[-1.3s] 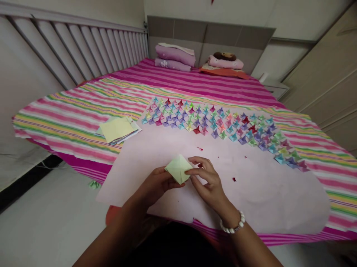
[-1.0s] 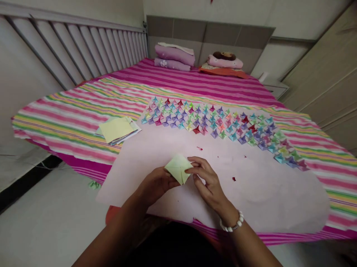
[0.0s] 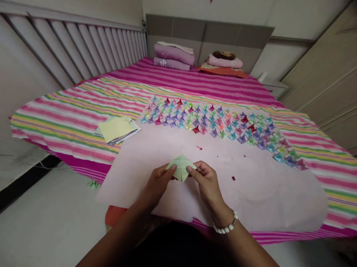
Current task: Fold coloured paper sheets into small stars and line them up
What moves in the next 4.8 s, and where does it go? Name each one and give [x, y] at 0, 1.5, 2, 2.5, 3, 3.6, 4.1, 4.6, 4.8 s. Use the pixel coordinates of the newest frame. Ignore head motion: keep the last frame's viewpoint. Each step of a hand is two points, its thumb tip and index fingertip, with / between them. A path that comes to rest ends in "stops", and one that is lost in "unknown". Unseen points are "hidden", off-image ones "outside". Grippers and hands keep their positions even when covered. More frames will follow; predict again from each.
light green origami paper: [181, 168] [180, 174] [179, 171] [183, 171] [186, 176] [185, 176] [181, 166] [185, 173] [188, 171]
left hand: [178, 165]/[181, 172] [181, 174]/[180, 175] [173, 165]/[177, 163] [178, 170]/[179, 175] [181, 176]/[181, 181] [180, 175]/[181, 179] [186, 171]/[184, 162] [182, 172]/[183, 160] [185, 176]/[181, 157]
right hand: [188, 168]/[189, 170] [183, 173]/[183, 175] [189, 169]/[188, 169] [191, 164]/[186, 169] [188, 169]/[188, 175] [186, 173]/[184, 170] [186, 168]/[181, 167] [189, 171]/[186, 167] [191, 168]/[191, 165]

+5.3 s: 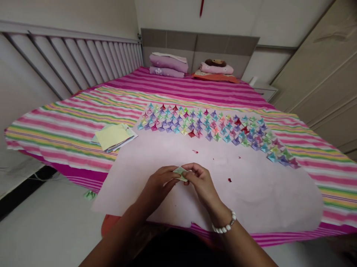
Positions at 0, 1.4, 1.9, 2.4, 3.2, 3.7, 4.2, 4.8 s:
light green origami paper: [181, 174] [178, 172] [176, 175] [188, 176] [190, 181] [190, 184] [191, 185] [189, 183]
left hand: [177, 179]/[184, 178] [182, 168]/[180, 170] [176, 164]/[174, 177] [184, 184]/[179, 174] [190, 186]/[188, 179] [192, 188]/[190, 182] [186, 187]/[193, 186] [188, 187]/[184, 179]
right hand: [182, 171]/[182, 169] [174, 181]/[178, 188] [176, 181]/[174, 188] [187, 184]/[186, 194] [196, 188]/[197, 169] [194, 190]/[192, 178] [199, 188]/[196, 186] [192, 187]/[193, 176]

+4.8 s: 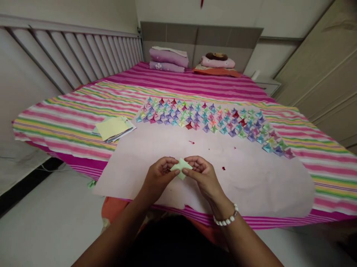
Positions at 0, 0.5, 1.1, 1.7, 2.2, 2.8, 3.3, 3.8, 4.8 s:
left hand: [180, 170]/[177, 163] [181, 171]/[181, 163] [179, 170]/[179, 170] [181, 170]/[181, 172] [178, 169]/[175, 172] [178, 164]/[180, 162] [176, 166]/[176, 165] [176, 163]/[177, 162] [180, 170]/[185, 166]
right hand: [183, 170]/[186, 161] [186, 167]/[190, 150] [182, 169]/[183, 159] [181, 171]/[183, 172] [183, 168]/[183, 169] [184, 162]/[187, 164] [181, 163]/[181, 167] [178, 166]/[179, 165] [183, 162]/[184, 160]

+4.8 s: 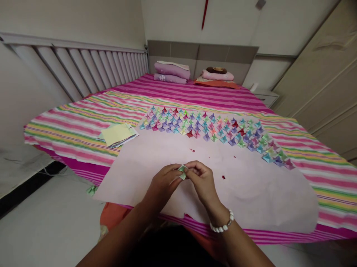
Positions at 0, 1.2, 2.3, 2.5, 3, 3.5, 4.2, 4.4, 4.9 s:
left hand: [180, 177]/[186, 173] [181, 170]/[181, 179] [178, 175]/[176, 171] [180, 176]/[179, 173] [183, 177]/[182, 175] [182, 176]/[182, 175] [185, 179]/[181, 176] [185, 178]/[180, 174] [183, 176]/[181, 182]
right hand: [184, 169]/[184, 168] [176, 178]/[179, 186] [186, 177]/[187, 167] [186, 178]/[186, 172] [184, 177]/[185, 173] [185, 176]/[186, 174] [186, 176]/[184, 172] [183, 176]/[185, 164] [184, 175]/[186, 162]

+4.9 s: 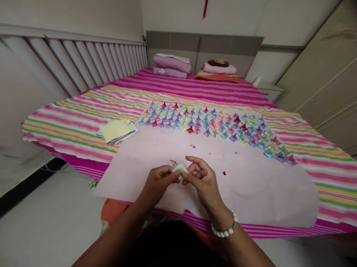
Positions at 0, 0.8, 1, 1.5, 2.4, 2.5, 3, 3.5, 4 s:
left hand: [183, 172]/[181, 178] [180, 177]/[182, 172] [182, 178]/[184, 176] [181, 174]/[181, 171] [182, 173]/[181, 176] [183, 175]/[180, 176] [182, 176]/[177, 169] [185, 176]/[183, 170] [178, 168]/[177, 177]
right hand: [183, 172]/[186, 158] [188, 176]/[183, 161] [185, 176]/[184, 172] stops

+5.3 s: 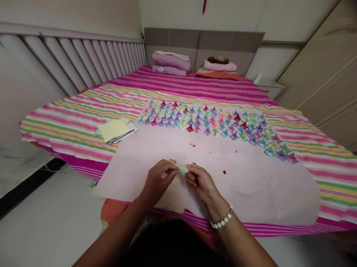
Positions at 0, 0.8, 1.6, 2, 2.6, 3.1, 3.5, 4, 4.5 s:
light green origami paper: [182, 170] [186, 160] [185, 153] stops
left hand: [177, 171]/[180, 172] [183, 158]/[186, 161] [185, 150]/[186, 153] [183, 152]/[186, 153] [183, 152]/[183, 152] [180, 152]/[184, 152] [180, 153]/[184, 151] stops
right hand: [186, 166]/[193, 173] [189, 155]/[190, 164] [188, 151]/[187, 152] [189, 152]/[187, 154] [191, 153]/[188, 152] [193, 154]/[188, 153] [192, 154]/[188, 152] [191, 155]/[186, 153] [192, 157]/[187, 157]

